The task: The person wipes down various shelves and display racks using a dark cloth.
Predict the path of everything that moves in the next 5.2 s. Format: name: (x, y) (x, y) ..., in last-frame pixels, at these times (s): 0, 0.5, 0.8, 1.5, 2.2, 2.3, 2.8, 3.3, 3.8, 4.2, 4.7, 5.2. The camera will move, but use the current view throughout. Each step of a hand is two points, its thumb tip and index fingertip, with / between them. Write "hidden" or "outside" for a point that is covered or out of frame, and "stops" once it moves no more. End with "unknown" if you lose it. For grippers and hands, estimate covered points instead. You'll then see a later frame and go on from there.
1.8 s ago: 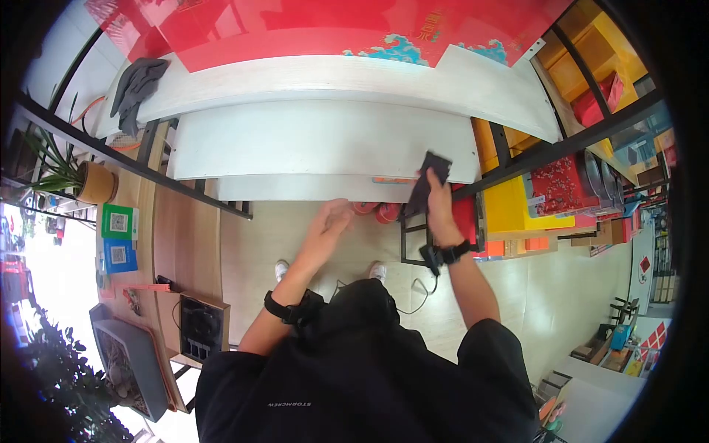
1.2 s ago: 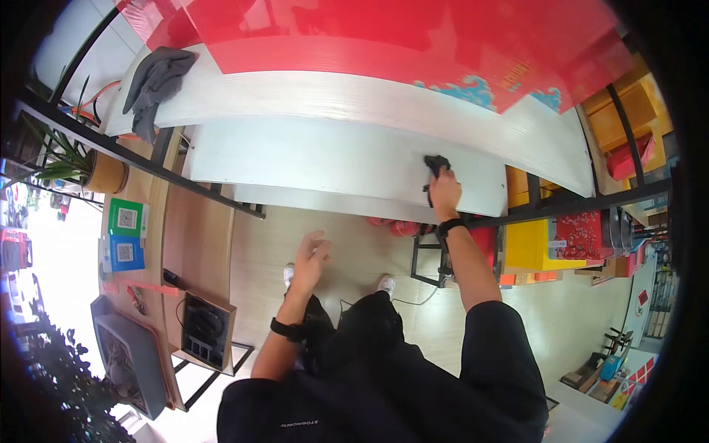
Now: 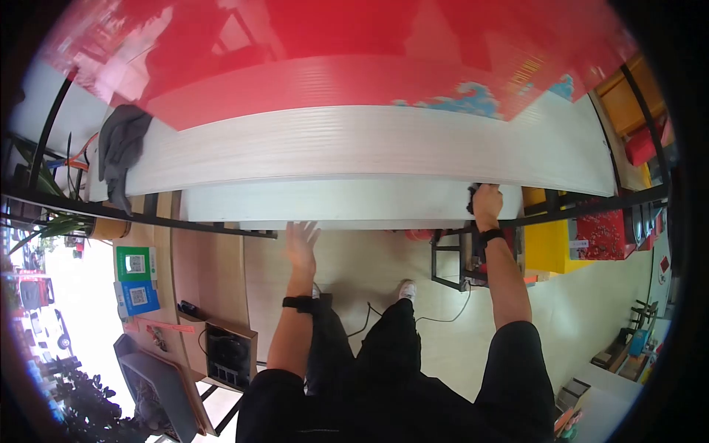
dark wiping cloth: (474, 197) (255, 182) (195, 192) (178, 202) (302, 200) (369, 189) (451, 200) (234, 180) (185, 184) (253, 175) (365, 168) (467, 169)
left hand: (295, 225)/(292, 218) (242, 254)/(238, 246) (228, 279)/(226, 271) (237, 292)/(234, 283) (281, 262)/(276, 253) (301, 251)/(294, 242) (325, 245)/(317, 236) (256, 280)/(255, 275) (255, 295)/(256, 289) (259, 293)/(258, 289) (271, 273)/(269, 267) (338, 225)/(332, 222)
right hand: (481, 188)/(484, 188) (262, 192)/(262, 178) (202, 200)/(199, 189) (181, 205)/(178, 201) (315, 214)/(306, 197) (378, 206)/(374, 186) (456, 182)/(464, 174) (225, 156)/(228, 142) (184, 165)/(186, 151) (205, 159)/(210, 144) (274, 143)/(280, 125) (460, 145)/(467, 133)

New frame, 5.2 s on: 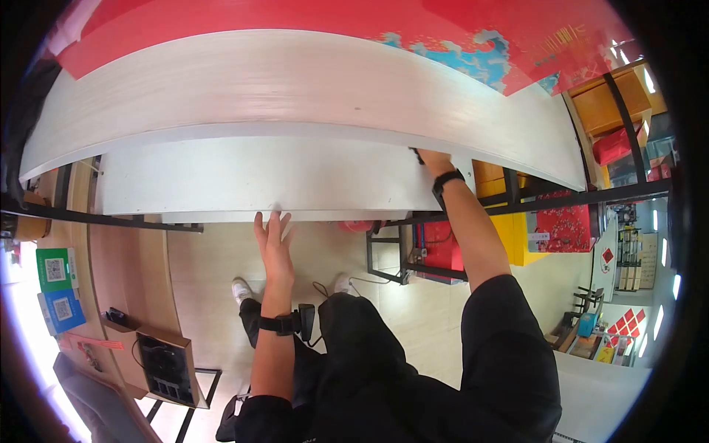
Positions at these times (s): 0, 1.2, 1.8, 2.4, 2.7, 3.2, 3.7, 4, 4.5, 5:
dark wiping cloth: (419, 156) (444, 176) (222, 167) (116, 221) (253, 194) (477, 259) (617, 205) (578, 214) hidden (652, 189)
left hand: (271, 216)/(263, 212) (260, 242)/(264, 244) (211, 288)/(221, 288) (170, 316)/(168, 306) (201, 297)/(198, 283) (328, 255)/(310, 234) (294, 186)/(283, 186) (290, 189)/(285, 194) (260, 197)/(268, 202) (254, 191)/(256, 196)
right hand: (414, 129)/(421, 118) (445, 191)/(450, 178) (234, 184)/(235, 158) (130, 225)/(119, 211) (272, 210)/(262, 186) (472, 270)/(487, 255) (601, 213)/(624, 215) (566, 218)/(587, 217) unknown

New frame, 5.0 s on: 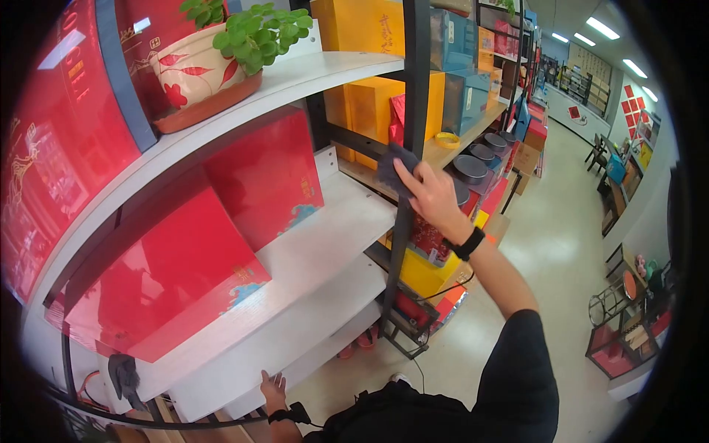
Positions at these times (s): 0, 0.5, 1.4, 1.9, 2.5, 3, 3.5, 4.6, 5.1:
dark wiping cloth: (397, 169) (397, 190) (412, 263) (412, 309) (369, 307) hidden hidden hidden hidden
left hand: (260, 371)/(267, 373) (261, 370)/(269, 372) (273, 372)/(284, 379) (413, 323)/(408, 313) (370, 304)/(368, 302) (342, 240)/(336, 234) (342, 250)/(336, 245) (342, 250)/(343, 240) (347, 250)/(346, 241)
right hand: (416, 188)/(399, 159) (418, 194)/(404, 181) (426, 266)/(411, 248) (427, 313)/(416, 294) (427, 288)/(417, 286) (434, 280)/(426, 265) (394, 238)/(399, 215) (397, 232)/(399, 215) (397, 233)/(399, 216)

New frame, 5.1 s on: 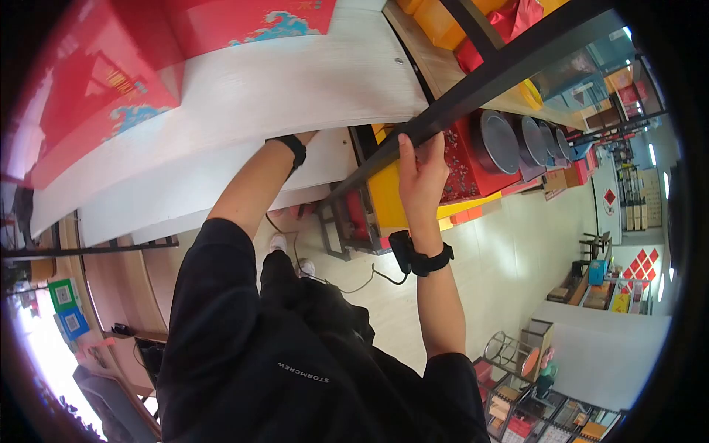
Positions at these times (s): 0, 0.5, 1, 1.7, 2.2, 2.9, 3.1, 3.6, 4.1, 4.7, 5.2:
dark wiping cloth: hidden (356, 162) (360, 155) (378, 140) (374, 147) (376, 146) (353, 161) (357, 167) (350, 175) (355, 214) (480, 103)
left hand: (328, 111)/(335, 100) (361, 161)/(367, 147) (369, 154)/(370, 139) (383, 133)/(379, 132) (380, 147)/(380, 131) (376, 159)/(371, 152) (357, 170)/(352, 164) (357, 171)/(351, 164) (355, 183)/(350, 179) (352, 226)/(351, 210) (324, 223)/(324, 185)
right hand: (405, 140)/(425, 120) (405, 140)/(424, 125) (403, 140)/(422, 127) (403, 141)/(418, 126) (403, 141)/(418, 130) (399, 141)/(415, 130) (398, 140)/(413, 130) (399, 139)/(417, 128) (399, 139)/(415, 126) (356, 225)/(353, 221) (456, 146)/(490, 131)

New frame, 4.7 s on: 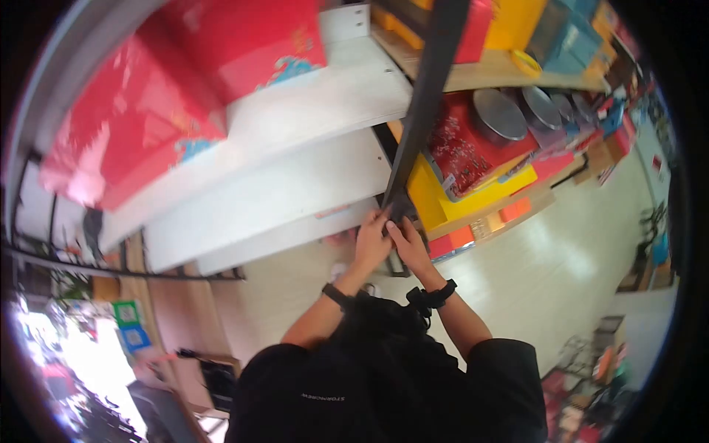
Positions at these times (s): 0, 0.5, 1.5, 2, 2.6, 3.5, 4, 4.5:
dark wiping cloth: (391, 215) (438, 77) (390, 207) (377, 239) (362, 238) (349, 210) (232, 249) (166, 274)
left hand: (390, 226)/(387, 212) (360, 223)/(355, 190) (285, 223)/(288, 206) (271, 235)/(274, 219) (263, 257)/(263, 246) (209, 295)/(219, 299) (189, 323)/(199, 323) (168, 355)/(177, 354)
right hand: (392, 224)/(391, 222) (435, 120)/(454, 95) (385, 212)/(391, 209) (371, 241)/(376, 241) (359, 243)/(363, 240) (356, 198)/(350, 203) (231, 243)/(232, 244) (164, 270)/(165, 269)

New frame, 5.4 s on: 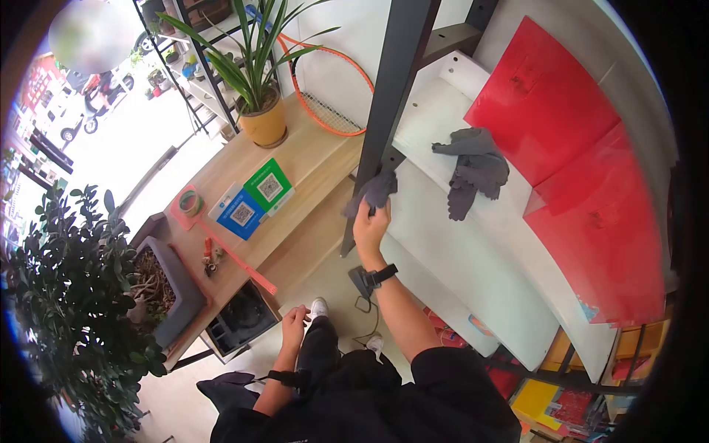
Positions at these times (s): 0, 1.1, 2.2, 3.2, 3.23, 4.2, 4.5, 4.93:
dark wiping cloth: (373, 193) (417, 169) (412, 119) (422, 257) (424, 260) (421, 271) (450, 217) hidden
left hand: (302, 306)/(311, 313) (307, 314)/(315, 322) (287, 331)/(297, 337) (348, 291)/(356, 290) (357, 289)/(365, 286) (425, 300)/(411, 247) (444, 240)/(437, 181) unknown
right hand: (365, 200)/(370, 190) (421, 162)/(428, 152) (418, 135)/(423, 130) (426, 258)/(411, 251) (428, 261)/(412, 253) (426, 274)/(428, 246) (472, 294)/(493, 239) (536, 276)/(545, 263)

